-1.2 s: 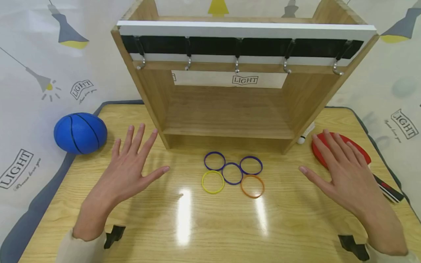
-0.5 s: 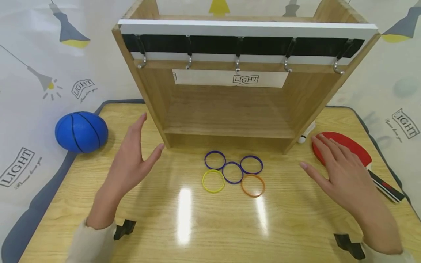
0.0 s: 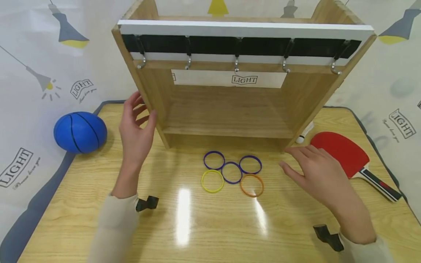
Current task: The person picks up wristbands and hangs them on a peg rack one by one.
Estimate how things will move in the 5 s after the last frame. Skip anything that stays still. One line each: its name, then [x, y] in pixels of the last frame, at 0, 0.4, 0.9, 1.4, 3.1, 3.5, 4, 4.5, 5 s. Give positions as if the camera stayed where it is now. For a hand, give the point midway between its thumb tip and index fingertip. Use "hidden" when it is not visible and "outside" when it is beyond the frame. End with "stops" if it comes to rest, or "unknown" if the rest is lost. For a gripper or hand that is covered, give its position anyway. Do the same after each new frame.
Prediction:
yellow wristband: [212, 181] [212, 181] [212, 181] [212, 181] [212, 172] [214, 175] [210, 174] [186, 155] [144, 97]
right hand: [278, 157] [259, 156] [237, 160] [223, 177] [218, 167] [221, 168] [214, 169] [192, 147] [168, 90]

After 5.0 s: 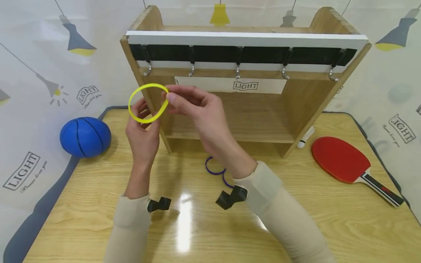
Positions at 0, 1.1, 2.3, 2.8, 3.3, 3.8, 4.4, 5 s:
yellow wristband: [149, 103] [153, 87] stops
blue wristband: [230, 179] [230, 179] [230, 179] [230, 179] [233, 177] [230, 180] [228, 187] [229, 188]
right hand: [173, 96] [181, 89] [237, 156] [238, 163] [237, 168] [233, 170] [229, 182] [229, 183]

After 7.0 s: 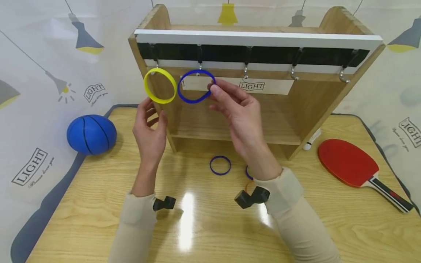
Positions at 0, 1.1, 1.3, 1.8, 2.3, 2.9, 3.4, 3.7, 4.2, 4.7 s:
right hand: [216, 89] [230, 111] [231, 116] [226, 151] [228, 162] [228, 161] [224, 160] [222, 164] [222, 168] [224, 168]

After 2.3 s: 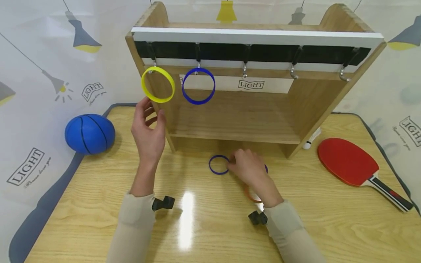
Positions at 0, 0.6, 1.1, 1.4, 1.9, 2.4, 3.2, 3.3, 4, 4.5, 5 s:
blue wristband: [220, 164] [220, 167] [221, 170] [222, 170] [223, 171] [224, 172] [215, 158] [216, 151] [238, 88] [238, 85] [241, 88]
right hand: [227, 162] [228, 160] [223, 159] [221, 163] [222, 167] [223, 167] [224, 151] [226, 144] [257, 88] [257, 87] [258, 91]

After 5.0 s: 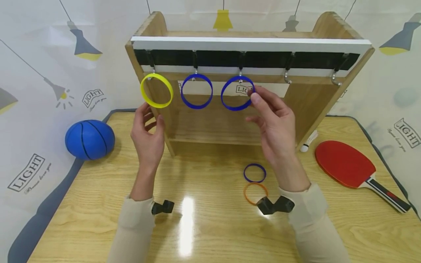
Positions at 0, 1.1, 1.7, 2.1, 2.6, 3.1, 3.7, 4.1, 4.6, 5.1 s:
blue wristband: [255, 173] [255, 173] [255, 173] [255, 172] [253, 170] [250, 172] [249, 174] [250, 173] [249, 171] [246, 161]
right hand: [253, 96] [256, 150] [262, 163] [261, 168] [260, 165] [254, 164] [252, 169] [252, 168] [251, 166] [253, 157]

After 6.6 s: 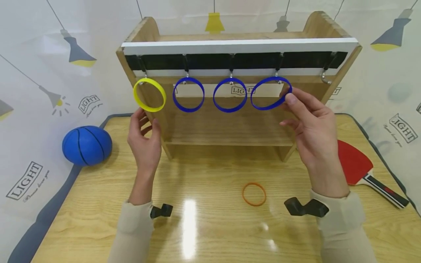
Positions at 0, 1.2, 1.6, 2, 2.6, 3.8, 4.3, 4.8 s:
right hand: [286, 97] [284, 109] [279, 120] [273, 137] [262, 156] [260, 180] [260, 184] [260, 184]

